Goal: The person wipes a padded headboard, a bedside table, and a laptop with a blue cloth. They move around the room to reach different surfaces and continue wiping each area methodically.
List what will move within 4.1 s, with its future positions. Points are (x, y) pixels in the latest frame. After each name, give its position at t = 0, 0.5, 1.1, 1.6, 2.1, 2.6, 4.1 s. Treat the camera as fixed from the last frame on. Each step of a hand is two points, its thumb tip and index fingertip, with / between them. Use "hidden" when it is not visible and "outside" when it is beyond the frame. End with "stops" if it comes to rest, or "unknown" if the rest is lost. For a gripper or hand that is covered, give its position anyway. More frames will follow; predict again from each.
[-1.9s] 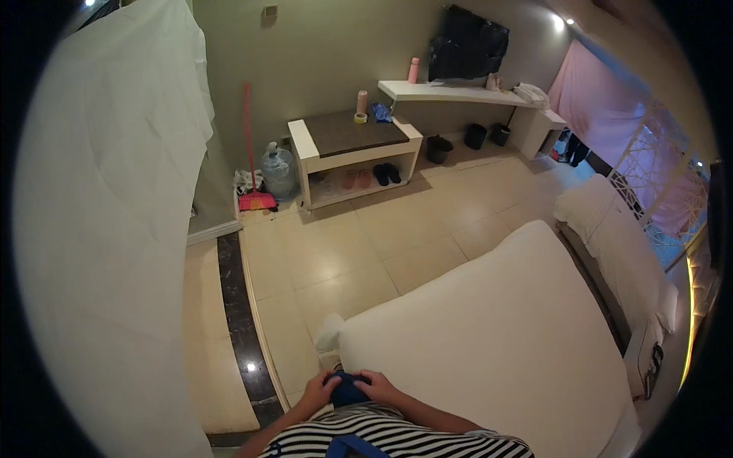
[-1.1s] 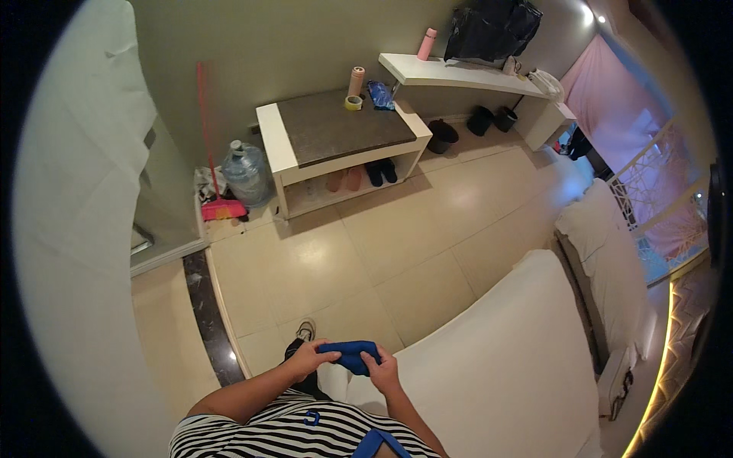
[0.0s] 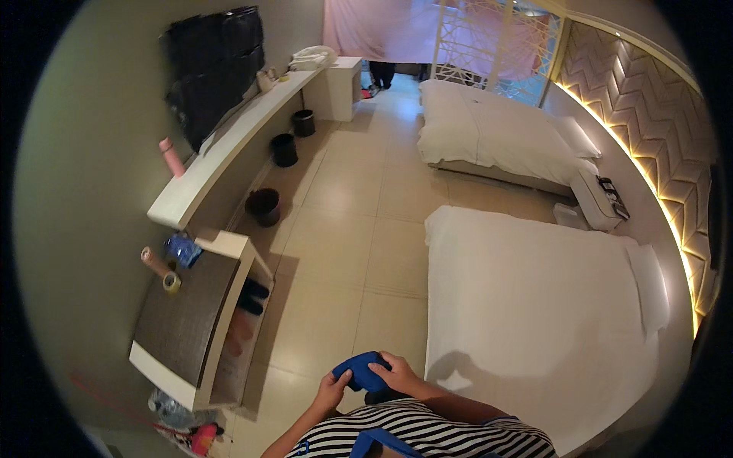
blue cloth: (362, 371) (382, 268) (435, 196) (453, 153) (503, 158) (556, 184) (599, 218)
left hand: (351, 372)/(354, 368) (369, 267)/(374, 269) (429, 188)/(429, 193) (448, 148)/(449, 152) (503, 151)/(501, 156) (556, 177)/(554, 180) (596, 217)/(600, 217)
right hand: (370, 366)/(371, 360) (393, 264)/(396, 256) (443, 200)/(447, 194) (460, 155)/(463, 154) (509, 160)/(511, 162) (561, 187)/(561, 189) (599, 222)/(600, 220)

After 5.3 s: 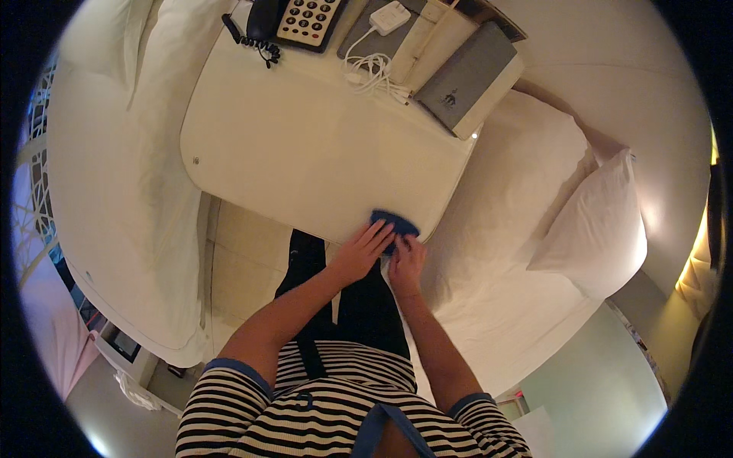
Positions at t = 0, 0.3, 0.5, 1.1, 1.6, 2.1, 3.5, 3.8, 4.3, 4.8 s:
blue cloth: (394, 230) (391, 184) (401, 137) (362, 112) (315, 195) (290, 124) (234, 59) (222, 155) (207, 140) (197, 153)
left hand: (375, 255)/(389, 234) (378, 210)/(390, 186) (386, 166)/(400, 141) (353, 147)/(363, 118) (307, 225)/(310, 198) (289, 157)/(289, 127) (247, 84)/(233, 64) (234, 179)/(221, 158) (224, 159)/(206, 144) (210, 163)/(196, 154)
right hand: (397, 251)/(398, 236) (400, 204)/(400, 186) (408, 158)/(410, 136) (375, 136)/(375, 114) (328, 214)/(323, 193) (305, 146)/(297, 123) (255, 70)/(244, 51) (241, 170)/(223, 153) (226, 149)/(209, 137) (202, 161)/(196, 154)

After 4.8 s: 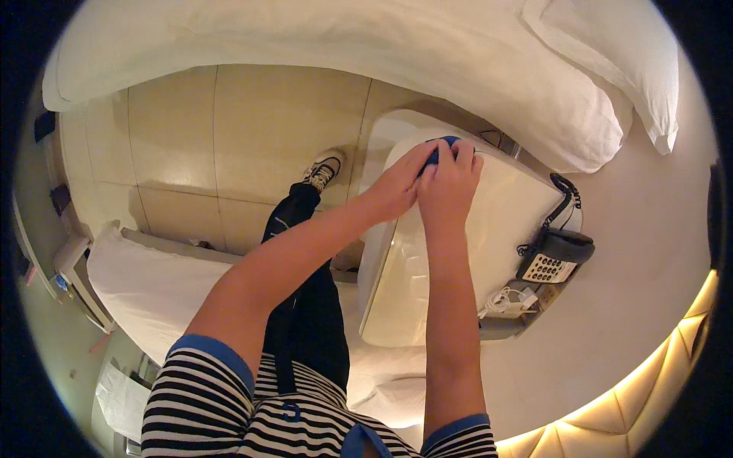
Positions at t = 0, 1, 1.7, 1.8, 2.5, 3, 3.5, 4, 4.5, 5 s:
blue cloth: (441, 150) (428, 154) (404, 183) (398, 203) (383, 236) (400, 199) (389, 195) (373, 270) (380, 229) (367, 302)
left hand: (429, 177)/(437, 142) (412, 178)/(422, 158) (405, 213)/(407, 190) (404, 228)/(404, 204) (390, 263)/(390, 237) (408, 238)/(409, 209) (395, 230)/(395, 199) (379, 298)/(379, 274) (387, 267)/(384, 238) (379, 325)/(378, 307)
right hand: (433, 164)/(438, 145) (413, 171)/(421, 164) (383, 201)/(390, 192) (377, 221)/(383, 207) (366, 256)/(374, 243) (380, 225)/(387, 211) (383, 221)/(386, 207) (359, 288)/(365, 272) (367, 254)/(372, 240) (355, 321)/(360, 316)

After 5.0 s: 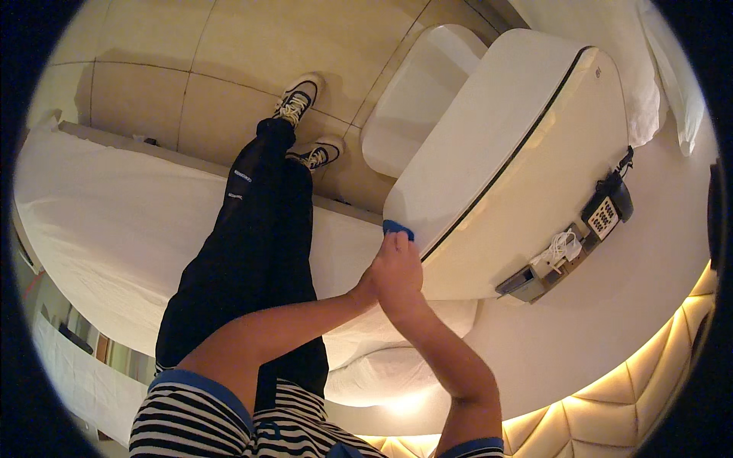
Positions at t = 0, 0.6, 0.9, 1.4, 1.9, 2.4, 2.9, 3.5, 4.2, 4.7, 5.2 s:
blue cloth: (397, 230) (401, 206) (411, 226) (397, 194) (418, 229) (445, 215) (485, 144) (595, 67) (593, 92) (590, 153) (478, 231)
left hand: (409, 267)/(408, 240) (411, 246)/(405, 215) (406, 274)/(400, 245) (402, 225)/(397, 196) (428, 260)/(418, 227) (428, 241)/(432, 203) (456, 169)/(463, 127) (585, 72)/(594, 58) (583, 91)/(600, 92) (575, 153)/(594, 154) (463, 231)/(486, 233)
right hand: (381, 258)/(387, 250) (382, 227)/(386, 223) (381, 247)/(384, 244) (369, 208)/(371, 207) (414, 258)/(414, 243) (440, 246)/(446, 234) (482, 179)/(495, 164) (586, 87)/(598, 75) (577, 106)/(590, 101) (574, 161)/(582, 159) (458, 244)/(472, 240)

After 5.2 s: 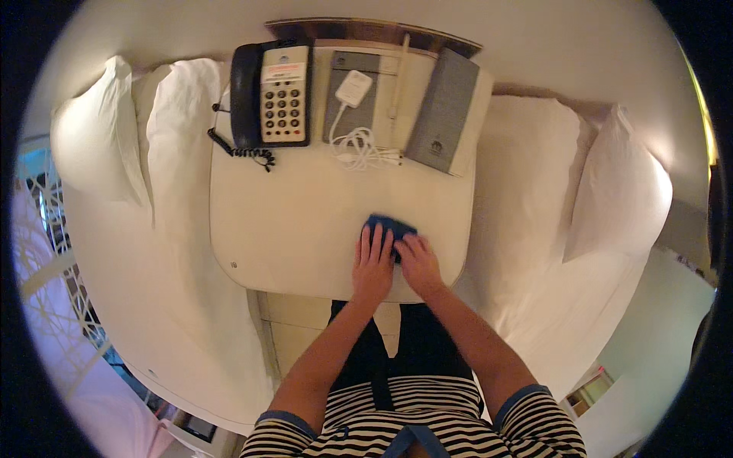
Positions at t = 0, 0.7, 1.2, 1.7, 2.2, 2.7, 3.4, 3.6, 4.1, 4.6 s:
blue cloth: (389, 234) (447, 218) (447, 211) (458, 159) (422, 202) (412, 212) (421, 197) (416, 230) (411, 173) (414, 136)
grey and cream box: (449, 112) (449, 112) (440, 111) (435, 113) (416, 174) (414, 171) (416, 171) (417, 175) (414, 167) (424, 173)
left hand: (390, 253)/(388, 228) (441, 240)/(448, 218) (433, 147)/(395, 115) (430, 171)/(403, 158) (414, 243)/(399, 214) (412, 239)/(401, 218) (419, 240)/(403, 215) (425, 242)/(411, 218) (424, 224)/(398, 211) (433, 229)/(400, 212)
right hand: (401, 254)/(397, 241) (454, 239)/(455, 225) (454, 227)/(462, 215) (469, 178)/(477, 160) (433, 213)/(427, 194) (428, 226)/(420, 208) (437, 209)/(428, 193) (431, 246)/(421, 232) (423, 195)/(415, 177) (419, 155)/(416, 136)

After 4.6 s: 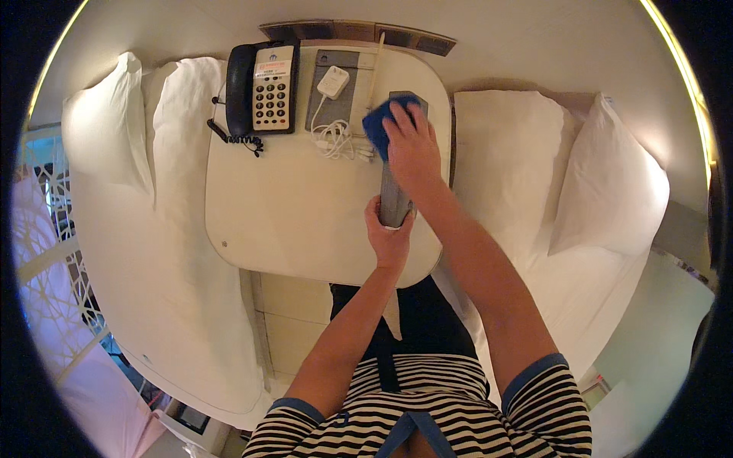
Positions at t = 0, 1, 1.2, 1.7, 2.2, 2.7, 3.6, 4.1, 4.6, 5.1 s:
blue cloth: (387, 124) (409, 114) (421, 145) (431, 182) (428, 183) (419, 182) (382, 209) (349, 184) (341, 189) (353, 192)
grey and cream box: (400, 160) (387, 166) (387, 169) (386, 166) (384, 169) (382, 174) (355, 185) (347, 189) stops
left hand: (410, 214)/(378, 197) (393, 220)/(365, 204) (391, 224)/(355, 203) (406, 230)/(393, 181) (390, 231)/(386, 187) (387, 235)/(386, 192) (380, 237)/(356, 203) (360, 235)/(340, 198) (353, 238)/(339, 205) (350, 235)/(333, 200)
right hand: (392, 141)/(389, 123) (423, 125)/(422, 111) (435, 157)/(436, 144) (445, 192)/(446, 179) (437, 192)/(437, 182) (425, 188)/(419, 182) (399, 208)/(393, 193) (365, 194)/(351, 172) (344, 208)/(336, 187) (359, 206)/(354, 187)

